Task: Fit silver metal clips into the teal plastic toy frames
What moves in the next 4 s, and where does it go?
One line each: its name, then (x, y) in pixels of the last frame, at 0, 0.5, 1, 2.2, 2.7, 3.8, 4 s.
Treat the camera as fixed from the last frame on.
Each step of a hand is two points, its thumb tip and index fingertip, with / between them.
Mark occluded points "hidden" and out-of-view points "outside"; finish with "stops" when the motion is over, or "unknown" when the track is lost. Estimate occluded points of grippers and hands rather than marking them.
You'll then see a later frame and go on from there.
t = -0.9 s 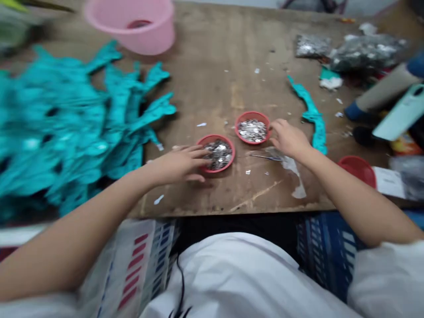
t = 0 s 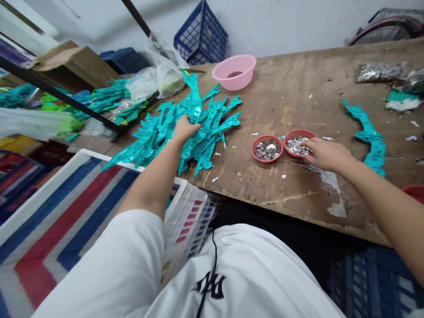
teal plastic toy frame half: (192, 104) (282, 179) (241, 187) (275, 181) (276, 182) (271, 178) (271, 178)
silver metal clip: hidden hidden hidden hidden (285, 148) (296, 176) (296, 177)
left hand: (203, 122)/(193, 119) (312, 234)/(311, 218) (263, 234)/(274, 245) (258, 203)/(280, 193) (256, 207)/(274, 196) (264, 167)/(268, 163) (265, 169)/(271, 165)
right hand: (302, 153)/(300, 146) (274, 175)/(264, 163) (277, 205)/(252, 195) (274, 153)/(272, 156) (282, 148)/(283, 150) (294, 177)/(293, 177) (292, 179)/(290, 178)

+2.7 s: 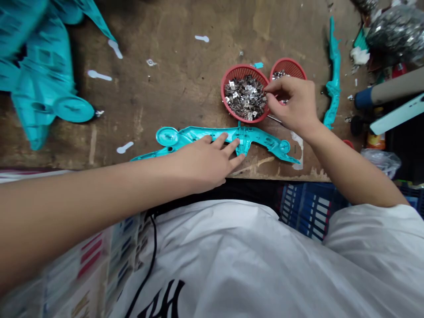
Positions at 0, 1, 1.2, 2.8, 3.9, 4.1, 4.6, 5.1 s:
teal plastic toy frame half: (240, 140) (242, 139) (242, 139) (241, 128) (250, 129) (238, 131) stops
red basket of small silver clips: (288, 76) (288, 76) (288, 76) (288, 76) (288, 76) (290, 99) (301, 102) (301, 102)
silver metal clip: (264, 92) (273, 136) (273, 138) (270, 130) hidden hidden hidden hidden
left hand: (220, 176)/(241, 158) (236, 123)/(233, 113) (236, 127)/(239, 117) (229, 159)/(252, 147) (247, 140)/(244, 138) (246, 121)/(243, 112) (251, 114)/(235, 108) (248, 113)/(237, 100)
right hand: (262, 92)/(257, 94) (271, 138)/(268, 137) (269, 141)/(267, 140) (269, 132)/(267, 132) (277, 119)/(281, 117) (278, 116)/(279, 118) (284, 112)/(275, 112) (290, 109)/(294, 102)

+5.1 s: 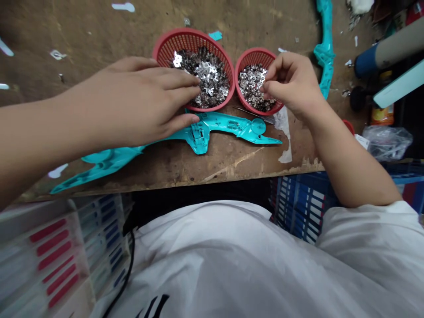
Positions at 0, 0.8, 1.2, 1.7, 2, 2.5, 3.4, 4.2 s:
teal plastic toy frame half: (200, 130) (200, 130) (200, 130) (200, 130) (200, 130) (200, 130) (209, 122) (211, 128)
left hand: (197, 107)/(197, 89) (196, 115)/(195, 95) (193, 121)/(197, 95) (190, 125)/(198, 95) (194, 124)/(197, 96) (192, 124)/(198, 96) (204, 163)/(222, 146) (209, 163)/(220, 150)
right hand: (262, 93)/(267, 81) (245, 102)/(245, 98) (252, 92)/(250, 86) (250, 100)/(249, 99) (251, 110)/(255, 109) (249, 96)/(250, 93) (233, 113)/(236, 107) (229, 115)/(237, 114)

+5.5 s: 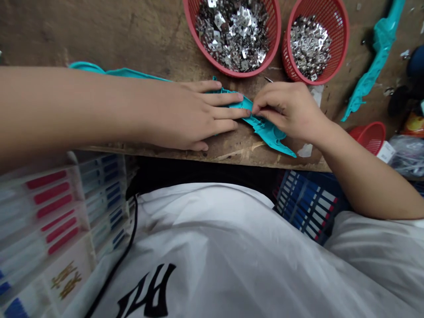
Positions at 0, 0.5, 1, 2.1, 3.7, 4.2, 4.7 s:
teal plastic toy frame half: (225, 97) (224, 101) hidden (231, 102) (204, 114) (222, 110) (251, 119)
small silver metal clip: (252, 113) (250, 114) hidden (261, 89) stops
left hand: (215, 141)/(237, 128) (227, 147)/(241, 132) unknown
right hand: (246, 123)/(256, 113) (246, 114)/(248, 119) (251, 114)/(250, 127) (271, 92)/(258, 98) unknown

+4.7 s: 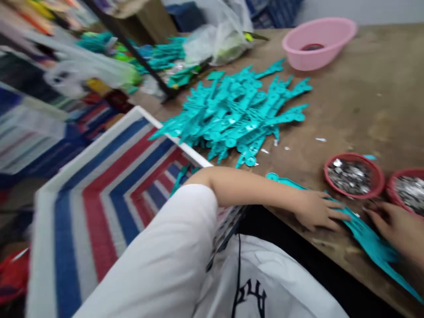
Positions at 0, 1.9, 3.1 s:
teal plastic toy frame half: (351, 221) (344, 212) (338, 207)
left hand: (315, 227)/(342, 231) (329, 214)/(329, 210) (341, 209)/(336, 205)
right hand: (363, 210)/(370, 217) (408, 219)/(390, 215) (373, 227)/(365, 229)

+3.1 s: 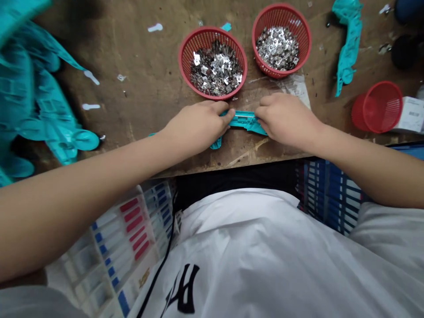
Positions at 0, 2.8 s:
left hand: (231, 122)/(232, 120) (223, 129)/(230, 120)
right hand: (261, 118)/(259, 124) (257, 106)/(257, 101)

